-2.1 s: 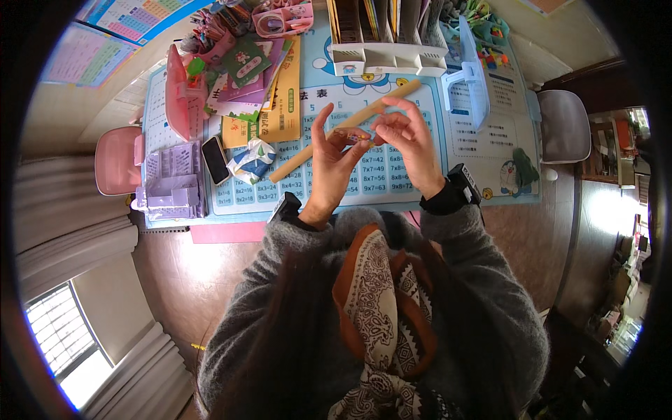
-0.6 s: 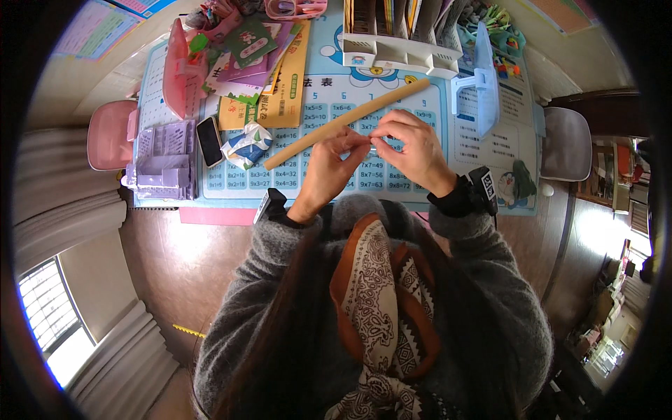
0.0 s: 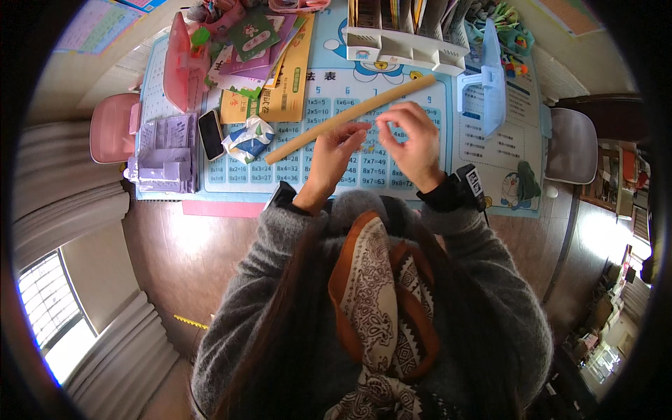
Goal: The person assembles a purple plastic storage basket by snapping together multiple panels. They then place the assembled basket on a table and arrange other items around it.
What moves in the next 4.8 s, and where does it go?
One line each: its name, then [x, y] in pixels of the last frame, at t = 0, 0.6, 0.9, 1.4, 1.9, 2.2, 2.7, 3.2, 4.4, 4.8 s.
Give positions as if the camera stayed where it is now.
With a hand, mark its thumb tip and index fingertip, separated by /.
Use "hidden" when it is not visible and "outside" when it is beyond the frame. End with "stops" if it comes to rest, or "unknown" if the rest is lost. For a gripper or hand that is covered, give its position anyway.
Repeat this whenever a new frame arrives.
clear plastic sticker strip: [364, 128] [355, 128] [356, 130] [335, 127] [328, 155] [333, 156] [332, 155] [336, 154] [330, 160] [330, 160]
left hand: [364, 135]/[370, 130] [357, 114]/[360, 104] [356, 113]/[358, 103] [334, 124]/[334, 115] [327, 150]/[327, 141] [331, 150]/[331, 141] [331, 150]/[331, 143] [334, 148]/[335, 140] [326, 151]/[328, 144] [327, 151]/[329, 143]
right hand: [378, 130]/[380, 124] [365, 135]/[361, 135] [363, 134]/[359, 138] [415, 85]/[415, 85] [427, 72]/[424, 70] [408, 73]/[404, 71] [414, 67]/[412, 61] [421, 53]/[415, 52] [417, 44]/[423, 45] [421, 45]/[429, 42]

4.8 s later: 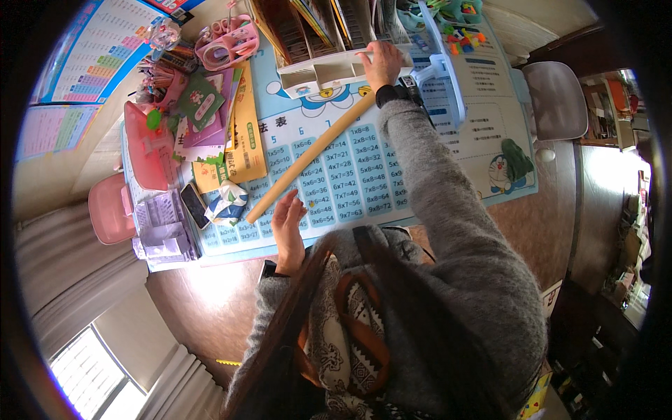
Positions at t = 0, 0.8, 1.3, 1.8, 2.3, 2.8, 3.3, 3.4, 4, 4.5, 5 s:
clear plastic sticker strip: [301, 208] [320, 170] [320, 177] [300, 168] [318, 171] [306, 171] [308, 166] [307, 165] [316, 169] [307, 166] [307, 168]
left hand: [295, 201]/[296, 191] [318, 172]/[315, 157] [322, 186]/[326, 177] [300, 184]/[319, 178] [307, 189]/[319, 180] [310, 186]/[319, 180] [314, 185]/[323, 182] [312, 184]/[321, 181] [309, 180]/[318, 177] [302, 152]/[307, 151] [323, 169]/[329, 155]
right hand: [362, 54]/[368, 49] [339, 159]/[338, 153] [341, 177]/[343, 163] [333, 180]/[328, 167] [328, 183]/[323, 179] [324, 184]/[323, 181] [323, 187]/[325, 181] [322, 187]/[323, 182] [328, 170]/[330, 166] [311, 187]/[311, 183] [309, 194]/[304, 186]

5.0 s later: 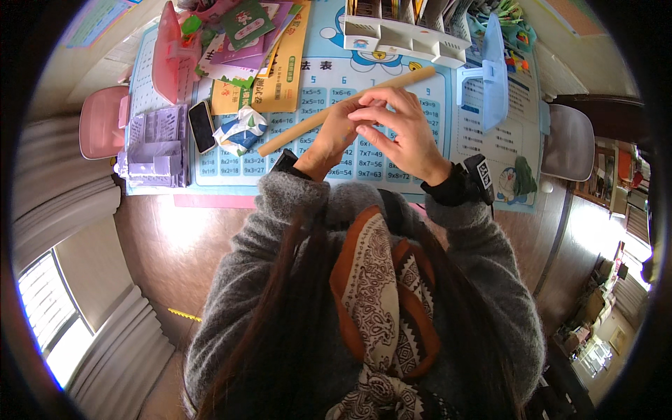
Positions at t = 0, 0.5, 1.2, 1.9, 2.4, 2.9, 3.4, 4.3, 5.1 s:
clear plastic sticker strip: [357, 109] [354, 114] [337, 156] [337, 159] [336, 159] [337, 159] [338, 154] [354, 122] [340, 116]
left hand: [375, 114]/[381, 105] [351, 113]/[355, 115] [330, 160]/[333, 161] [329, 165]/[333, 164] [329, 163]/[335, 164] [329, 163]/[335, 164] [332, 156]/[337, 157] [354, 127]/[358, 124] [348, 125]/[354, 127]
right hand: [363, 129]/[362, 119] [417, 89]/[421, 88] [424, 56]/[426, 56] [422, 60]/[425, 61] [424, 58]/[426, 59] [423, 58]/[430, 56] [426, 56]/[430, 52] [371, 134]/[370, 124] [365, 125]/[366, 122]

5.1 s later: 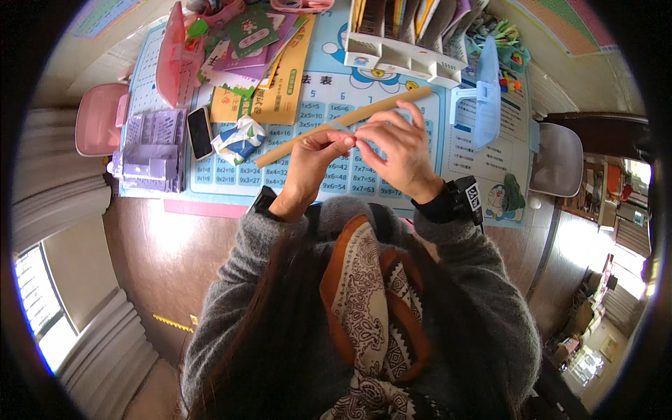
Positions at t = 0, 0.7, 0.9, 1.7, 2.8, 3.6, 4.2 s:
clear plastic sticker strip: [341, 131] [350, 129] [359, 124] [362, 112] [329, 132] [345, 127] [352, 123]
left hand: [348, 141]/[353, 143] [354, 137]/[358, 138] [364, 134]/[365, 133] [356, 109]/[360, 107] [314, 137]/[318, 138] [326, 135]/[329, 135] [342, 134]/[347, 136]
right hand: [364, 141]/[366, 138] [368, 139]/[369, 136] [378, 133]/[380, 129] [367, 136]/[368, 133] [432, 85]/[436, 84] [436, 83]/[441, 77] [395, 115]/[397, 106]

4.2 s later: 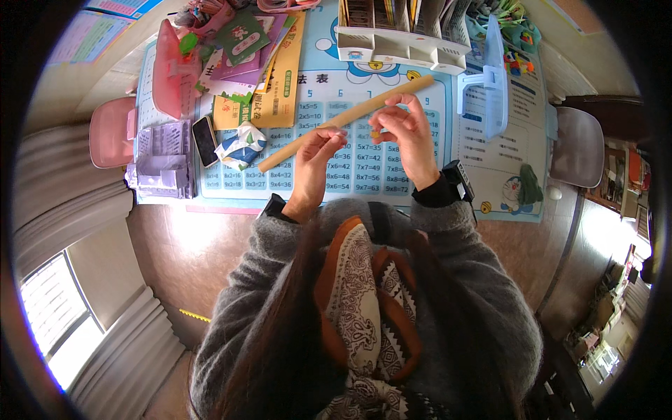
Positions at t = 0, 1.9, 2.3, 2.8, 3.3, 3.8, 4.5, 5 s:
clear plastic sticker strip: [342, 125] [342, 121] [348, 120] [351, 119] [346, 115] [340, 112] [334, 108] [338, 114]
left hand: [333, 138]/[338, 139] [349, 135]/[353, 133] [351, 139]/[350, 132] [353, 138]/[353, 124] [346, 127]/[351, 123] [343, 127]/[346, 120] [342, 126]/[345, 121] [334, 122]/[341, 120]
right hand: [385, 113]/[388, 103] [358, 136]/[362, 131] [361, 131]/[364, 123] [360, 124]/[364, 118] [348, 120]/[350, 114] [352, 120]/[354, 114] [347, 121]/[350, 114] [356, 114]/[354, 112]

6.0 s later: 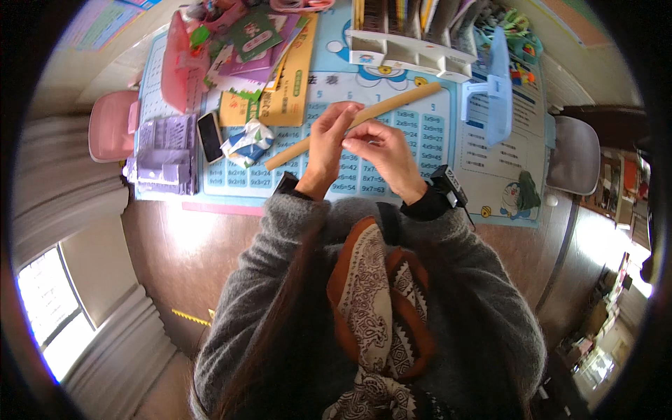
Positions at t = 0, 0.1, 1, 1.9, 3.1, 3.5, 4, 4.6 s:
clear plastic sticker strip: [352, 115] [355, 115] [327, 147] [327, 149] [331, 148] hidden hidden hidden
left hand: [351, 109]/[359, 109] [351, 110]/[358, 110] [317, 147]/[323, 144] [316, 147]/[322, 145] [319, 146]/[324, 144] [366, 152]/[373, 155] [285, 149]/[298, 142] [35, 128]/[42, 107]
right hand: [348, 142]/[349, 141] [348, 145]/[348, 142] [451, 80]/[450, 80] [451, 81]/[452, 79] [430, 70]/[441, 71] [386, 131]/[376, 125] [418, 149]/[415, 147] outside

